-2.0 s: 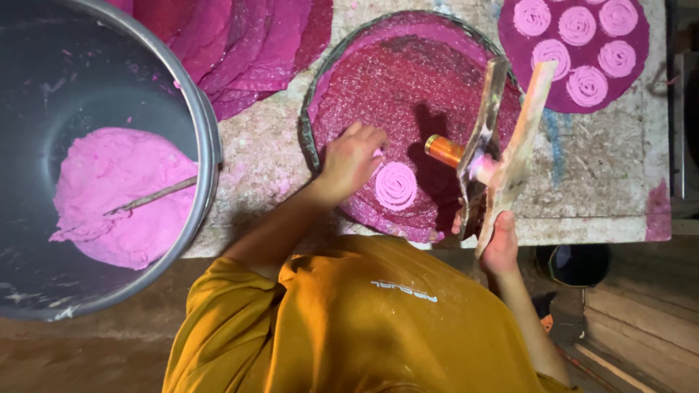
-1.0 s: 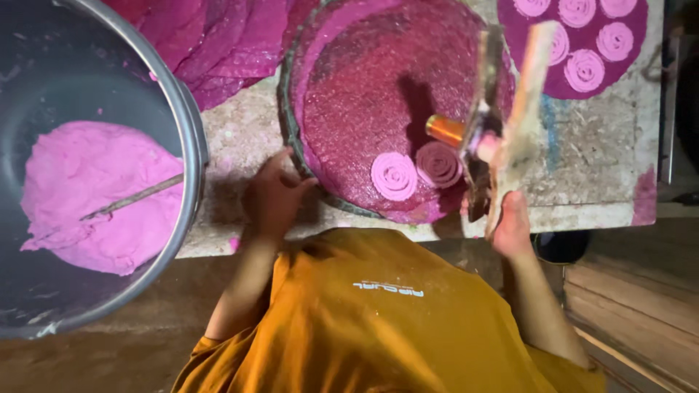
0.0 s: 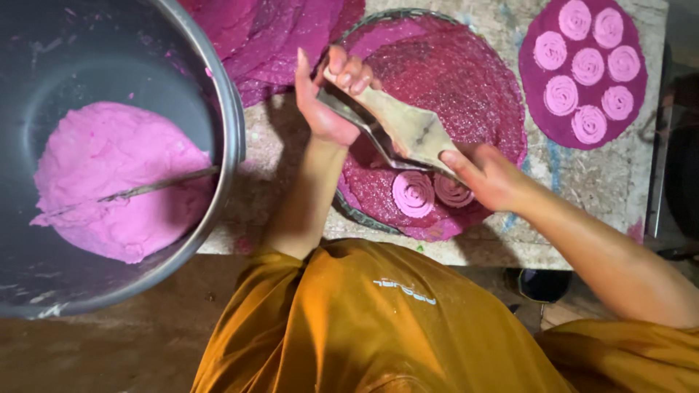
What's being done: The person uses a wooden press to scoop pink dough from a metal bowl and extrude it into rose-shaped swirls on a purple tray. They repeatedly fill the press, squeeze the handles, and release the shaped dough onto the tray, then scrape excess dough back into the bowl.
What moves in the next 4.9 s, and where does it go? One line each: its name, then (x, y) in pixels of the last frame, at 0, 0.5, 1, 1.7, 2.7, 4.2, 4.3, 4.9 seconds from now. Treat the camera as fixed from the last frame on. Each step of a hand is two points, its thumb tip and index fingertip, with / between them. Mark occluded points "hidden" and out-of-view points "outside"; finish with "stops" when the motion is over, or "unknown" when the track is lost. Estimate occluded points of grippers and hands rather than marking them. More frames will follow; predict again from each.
wooden dough press with copper nozzle: (404, 133) (407, 124) (411, 116) (411, 107) (473, 135) (547, 169) (544, 164) (253, 357)
left hand: (294, 53)/(329, 76) (289, 29)/(333, 55) (297, 18)/(340, 44) (306, 6)/(346, 33) (420, 152)/(434, 124) (183, 116)/(184, 96) (158, 129)/(150, 118) (283, 332)/(302, 291)
right hand: (445, 156)/(445, 172) (452, 146)/(451, 160) (458, 138)/(452, 147) (453, 131)/(447, 138) (526, 176)/(508, 190) (552, 223)/(509, 212) (551, 222)/(509, 207) (343, 380)/(320, 321)

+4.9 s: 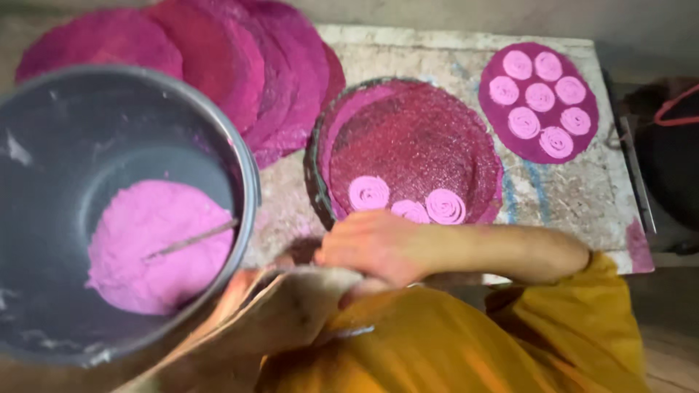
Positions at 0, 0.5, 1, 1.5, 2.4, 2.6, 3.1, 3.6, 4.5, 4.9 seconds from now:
wooden dough press with copper nozzle: (278, 311) (247, 382) (43, 315) outside outside (20, 304) outside outside outside outside
thin flat dough spatula: (191, 240) (191, 240) (177, 215) (163, 189) (166, 228) (114, 216) (79, 255) (74, 277) (66, 287) (78, 249)
left hand: (302, 301)/(313, 268) (205, 369)/(229, 334) (64, 370)/(92, 342) outside (4, 303)/outside (51, 302)/outside (12, 310)/outside (32, 307)/(26, 280) outside outside
right hand: (351, 307)/(324, 261) (294, 391)/(297, 353) (70, 198)/(27, 202) (142, 224)/(141, 216) (129, 253)/(140, 250) (95, 245)/(96, 226) (62, 266)/(52, 262) (67, 301)/(40, 302) (71, 300)/(29, 284) (91, 264)/(64, 246)

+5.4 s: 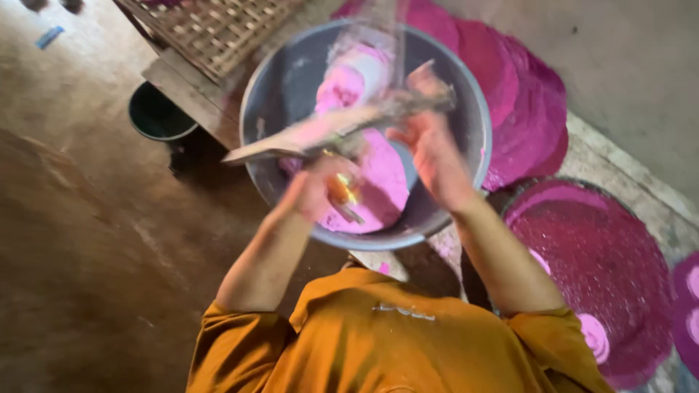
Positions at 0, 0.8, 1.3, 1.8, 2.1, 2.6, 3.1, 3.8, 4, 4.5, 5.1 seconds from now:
wooden dough press with copper nozzle: (347, 120) (579, 291) (689, 282) (641, 274) (583, 248) (578, 233) (577, 225) (602, 229) (603, 245) (651, 239) (593, 240)
round tray lined with purple mesh: (584, 278) (584, 278) (568, 245) (547, 244) (574, 230) stops
left hand: (347, 170)/(354, 161) (564, 308)/(574, 295) (553, 205)/(551, 165) (487, 233)/(473, 202) (540, 165)/(582, 159) (537, 163)/(556, 155) (523, 149)/(540, 154) (543, 147)/(572, 153) (538, 194)/(550, 200) (530, 241)/(544, 231) (551, 157)/(589, 151)
right hand: (421, 147)/(401, 99) (620, 326)/(666, 287) outside/(644, 299) (698, 341)/(623, 305) (643, 311)/(576, 310) (624, 285)/(592, 305) (620, 268)/(585, 293) (659, 274)/(613, 299) (681, 286)/(621, 300) outside/(656, 269) (636, 281)/(586, 297)

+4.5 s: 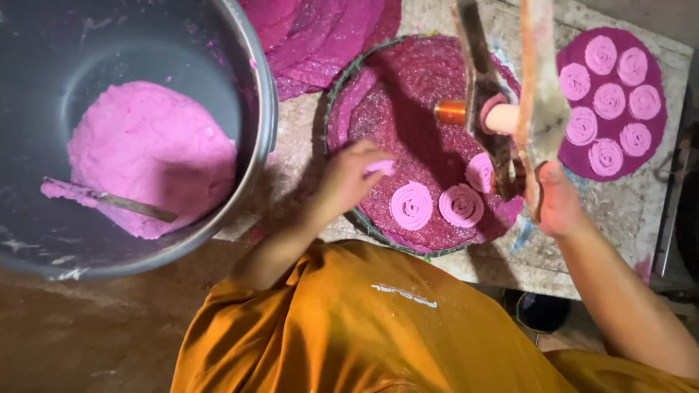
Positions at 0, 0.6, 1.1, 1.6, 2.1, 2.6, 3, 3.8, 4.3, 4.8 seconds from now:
wooden dough press with copper nozzle: (508, 118) (430, 168) (419, 145) (427, 134) (436, 133) (433, 144) (405, 126) (478, 161) (515, 139) (520, 170)
left hand: (382, 170)/(393, 153) (332, 90)/(389, 52) (324, 72)/(348, 72) (327, 55)/(355, 56) (335, 46)/(367, 49) (334, 55)/(366, 62) (308, 25)/(341, 34) (410, 167)/(419, 150) (402, 125)/(404, 108) (399, 137)/(402, 119)
right hand: (554, 168)/(517, 149) (489, 189)/(450, 210) (461, 172)/(449, 194) (477, 165)/(463, 178) (486, 160)/(474, 192) (485, 168)/(467, 201) (456, 157)/(443, 189) (544, 198)/(502, 209) (547, 186)/(505, 181) (536, 222)/(488, 200)

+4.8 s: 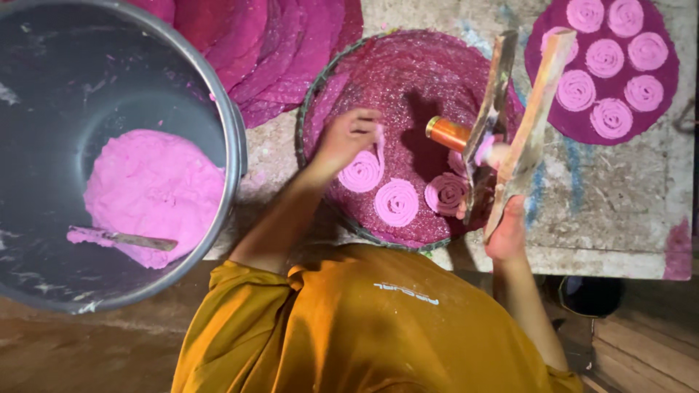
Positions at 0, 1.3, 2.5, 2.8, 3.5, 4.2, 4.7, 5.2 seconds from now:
wooden dough press with copper nozzle: (502, 147) (523, 149) (481, 136) (459, 138) (430, 128) (462, 121) (447, 127) (433, 118)
left hand: (378, 135)/(379, 116) (188, 160)/(192, 150) (366, 113)/(365, 79) (364, 55)/(397, 69) (334, 52)/(363, 75) (361, 43)/(390, 64) (353, 42)/(383, 64) (346, 28)/(374, 50)
right hand: (525, 199)/(478, 184) (540, 205)/(497, 178) (511, 183)/(474, 195) (503, 161)/(491, 197) (472, 152)/(477, 176) (503, 147)/(507, 177) (493, 153)/(493, 182) (476, 148)/(478, 179)

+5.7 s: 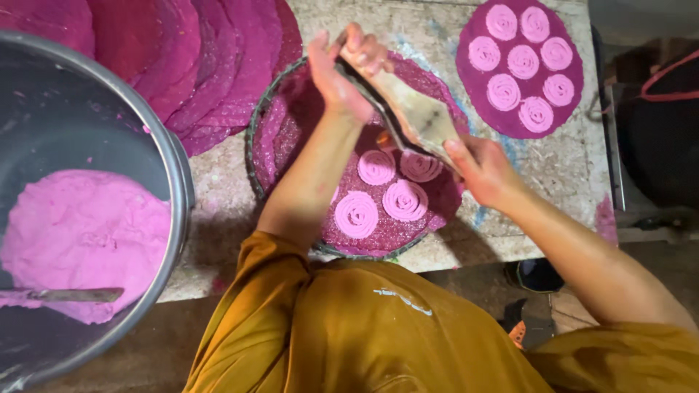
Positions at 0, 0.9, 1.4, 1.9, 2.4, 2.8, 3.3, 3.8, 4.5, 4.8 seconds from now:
wooden dough press with copper nozzle: (411, 118) (417, 153) (481, 180) (537, 219) (534, 217) (537, 218) (534, 211) (530, 214) (368, 276) outside
left hand: (321, 33)/(349, 52) (366, 187)/(358, 153) (392, 184)/(401, 164) (386, 192)/(407, 171) (395, 185)/(418, 170) (385, 179)/(414, 169) (372, 195)/(393, 186) (382, 189)/(400, 180) (388, 286)/(401, 277) (276, 387)/(307, 357)
right hand: (448, 142)/(447, 164) (457, 188)/(447, 202) (509, 238)/(471, 237) (543, 272)/(496, 258) (541, 271)/(497, 256) (543, 274)/(504, 253) (543, 266)/(500, 248) (535, 266)/(497, 247) (464, 321)/(487, 255) outside

